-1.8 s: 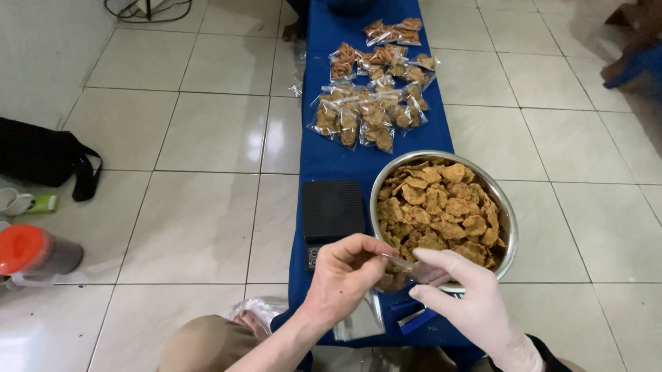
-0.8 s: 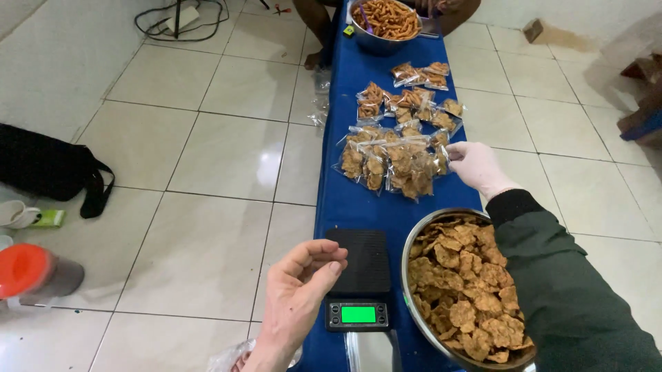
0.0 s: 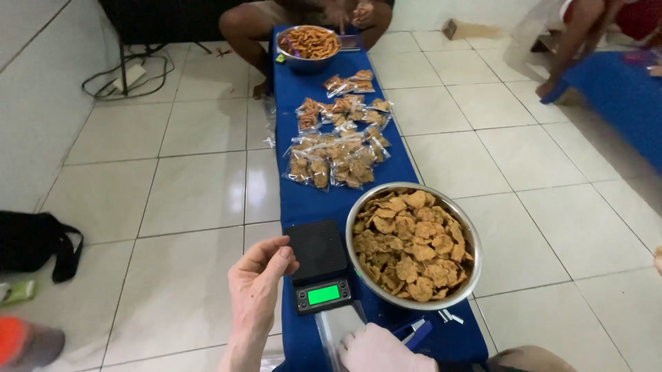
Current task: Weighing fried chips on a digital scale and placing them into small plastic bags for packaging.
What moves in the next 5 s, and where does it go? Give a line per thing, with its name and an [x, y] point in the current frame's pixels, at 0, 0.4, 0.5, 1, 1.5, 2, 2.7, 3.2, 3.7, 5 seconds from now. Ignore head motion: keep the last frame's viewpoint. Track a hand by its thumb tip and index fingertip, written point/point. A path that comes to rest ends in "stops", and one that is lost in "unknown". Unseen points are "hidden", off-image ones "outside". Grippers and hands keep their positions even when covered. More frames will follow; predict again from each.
small clear plastic bag: hidden hidden hidden hidden [356, 334] [364, 332] [382, 337] [366, 276] [379, 261] [336, 289]
left hand: [285, 253]/[288, 241] [298, 271]/[300, 260] [300, 273]/[302, 262] [326, 288]/[327, 279] [338, 298]/[339, 290] [356, 332]/[355, 299] [378, 325]/[376, 323] [383, 304]/[373, 294] [373, 298]/[377, 287] [322, 282]/[327, 269]
right hand: [350, 355]/[353, 352] [351, 360]/[357, 357] [352, 364]/[358, 360] [368, 358]/[375, 359] [374, 368]/[381, 369] [376, 342]/[377, 339] [402, 315]/[397, 319] [391, 299]/[395, 299] [391, 293]/[393, 297] [420, 200]/[438, 201]

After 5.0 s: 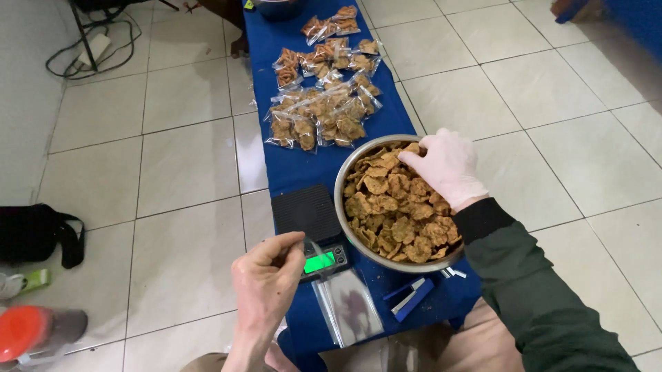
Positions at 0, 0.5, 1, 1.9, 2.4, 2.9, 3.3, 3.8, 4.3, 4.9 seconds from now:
small clear plastic bag: [317, 255] [330, 255] [337, 256] [351, 255] [356, 249] [348, 237] [353, 242] [348, 267] [347, 261] [352, 248]
golden fried chip: [412, 153] [407, 162] [415, 173] [361, 249] [358, 240] [352, 228] [354, 231] [349, 243] [347, 247] [352, 234]
left hand: [298, 250]/[303, 237] [316, 244]/[322, 234] [323, 244]/[330, 232] [338, 240]/[343, 228] [346, 242]/[352, 228] [340, 239]/[345, 219] [353, 243]/[350, 217] [355, 256]/[352, 247] [344, 240]/[344, 227] [352, 255]/[341, 224]
right hand: [403, 153]/[423, 152] [409, 167]/[410, 152] [422, 177]/[421, 164] [372, 250]/[364, 245] [364, 235]/[356, 225] [355, 223]/[349, 206] [359, 239]/[350, 224] [356, 251]/[351, 237] [370, 220]/[362, 220] [374, 217]/[362, 207]

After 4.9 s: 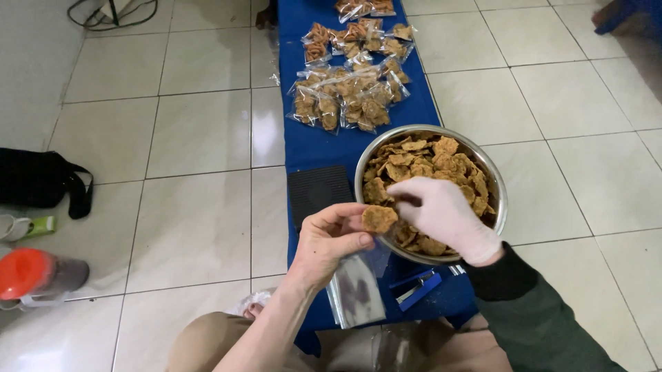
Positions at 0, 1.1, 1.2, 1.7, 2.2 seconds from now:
small clear plastic bag: [374, 232] [379, 258] [375, 254] [372, 237] [379, 223]
golden fried chip: [379, 218] [374, 254] [371, 251] [369, 236] [371, 234]
left hand: [376, 239]/[368, 206] [384, 239]/[382, 217] [385, 237]/[382, 215] [389, 248]/[376, 199] [380, 251]/[385, 221]
right hand: [402, 205]/[390, 193] [400, 229]/[387, 233] [402, 232]/[385, 227] [388, 239]/[386, 235] [407, 226]/[396, 221]

